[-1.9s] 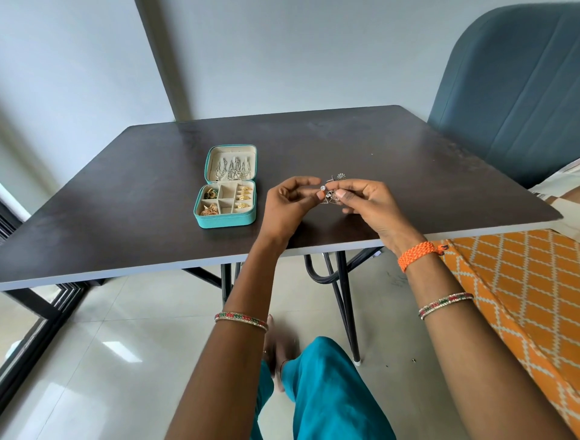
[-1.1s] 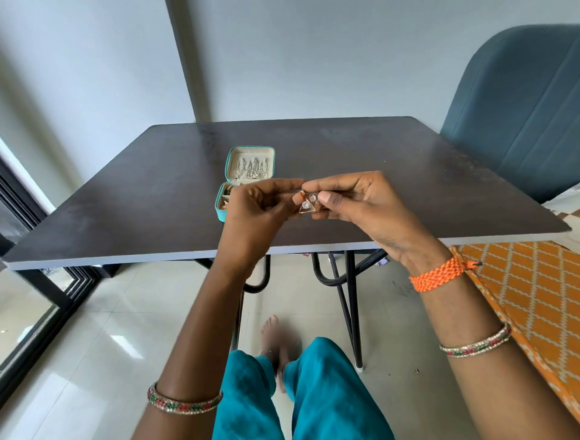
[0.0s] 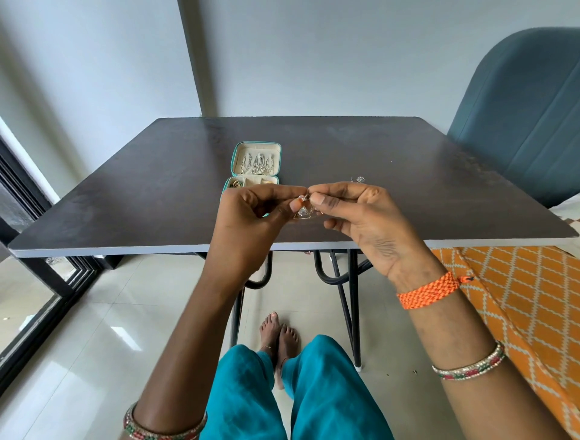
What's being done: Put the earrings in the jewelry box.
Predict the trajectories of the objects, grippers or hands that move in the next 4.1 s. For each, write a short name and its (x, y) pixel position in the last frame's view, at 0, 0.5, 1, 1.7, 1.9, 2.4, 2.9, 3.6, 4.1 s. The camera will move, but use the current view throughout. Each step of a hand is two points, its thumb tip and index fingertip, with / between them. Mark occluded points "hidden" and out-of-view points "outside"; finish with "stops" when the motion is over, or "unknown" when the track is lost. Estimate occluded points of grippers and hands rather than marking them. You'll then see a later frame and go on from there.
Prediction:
gold triangular earring: (302, 210) (284, 225) (274, 223) (256, 188) (256, 190) hidden hidden hidden hidden
gold triangular earring: (311, 209) (293, 224) (283, 222) (270, 175) (267, 174) (263, 175) (249, 183) (250, 187) hidden
left hand: (300, 201)/(311, 187) (278, 221)/(287, 211) (272, 212)/(274, 204) (258, 176)/(252, 174) (251, 180)/(249, 177) (251, 180)/(254, 177) (230, 176)/(239, 173) (229, 179)/(238, 175) (226, 155)/(234, 168)
right hand: (312, 201)/(311, 192) (300, 226)/(291, 211) (277, 211)/(274, 205) (272, 171)/(270, 167) (269, 173)/(268, 168) (265, 173)/(263, 168) (242, 175)/(241, 171) (248, 180)/(248, 175) (275, 159)/(272, 159)

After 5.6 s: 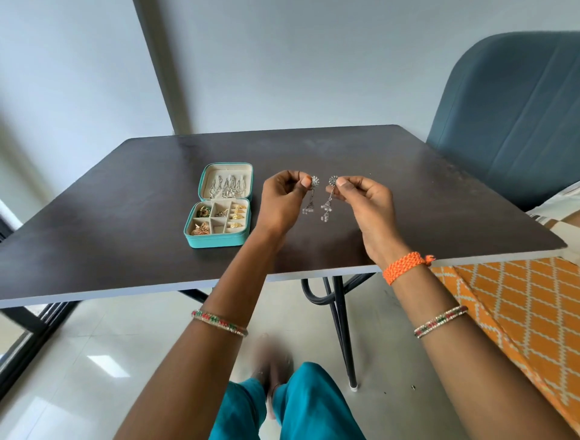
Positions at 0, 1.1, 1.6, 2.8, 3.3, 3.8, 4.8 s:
silver dangling earring: (311, 194) (272, 182) (255, 179) (255, 180) (211, 197) (173, 212) (191, 211)
silver dangling earring: (329, 198) (285, 175) (278, 173) (282, 179) (239, 203) (210, 213) (213, 226)
left hand: (309, 180)/(311, 182) (270, 171)/(272, 166) (250, 158)/(255, 163) (252, 161)/(261, 163) (208, 197)/(212, 199) (168, 208)/(173, 212) (188, 204)/(194, 207)
right hand: (338, 180)/(335, 181) (281, 159)/(282, 153) (284, 157)/(283, 152) (278, 158)/(274, 153) (244, 189)/(242, 185) (218, 199)/(215, 195) (211, 195)/(211, 200)

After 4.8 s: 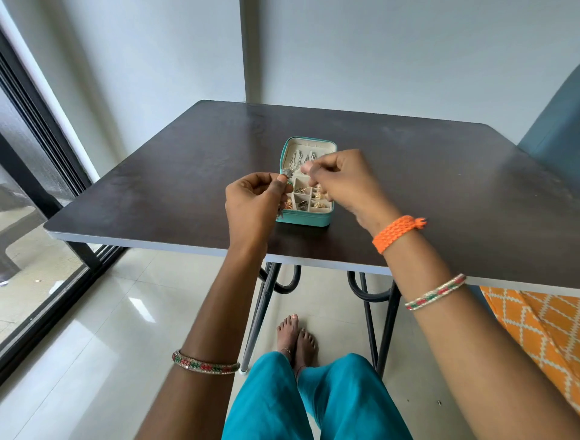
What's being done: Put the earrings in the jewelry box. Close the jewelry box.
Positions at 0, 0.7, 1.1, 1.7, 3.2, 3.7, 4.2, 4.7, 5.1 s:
silver dangling earring: (285, 183) (303, 196) hidden hidden hidden hidden hidden hidden hidden
left hand: (282, 175)/(288, 179) (298, 178)/(296, 183) (253, 157)/(264, 159) (267, 173)/(283, 161) (260, 203)/(266, 210) (307, 222)/(313, 222) (307, 184)/(292, 172) (304, 186)/(282, 170) (288, 178)/(278, 178)
right hand: (304, 169)/(301, 174) (307, 184)/(308, 179) (319, 174)/(323, 171) (330, 155)/(335, 140) (297, 207)/(321, 191) (329, 208)/(331, 230) (337, 218)/(336, 226) (344, 169)/(329, 174) (353, 187)/(339, 173)

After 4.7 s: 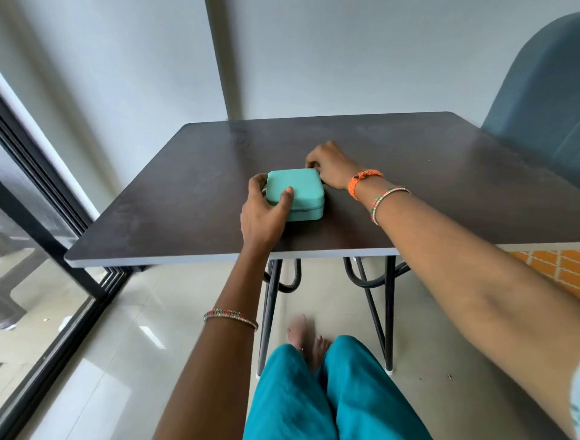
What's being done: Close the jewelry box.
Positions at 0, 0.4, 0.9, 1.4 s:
teal jewelry box: (295, 193) (296, 192) (297, 194) (260, 140)
left hand: (292, 189)/(270, 177) (277, 184)/(268, 185) (262, 191)/(271, 211) (240, 141)/(244, 149)
right hand: (326, 169)/(313, 175) (335, 184)/(322, 173) (337, 202)/(323, 196) (287, 139)/(278, 136)

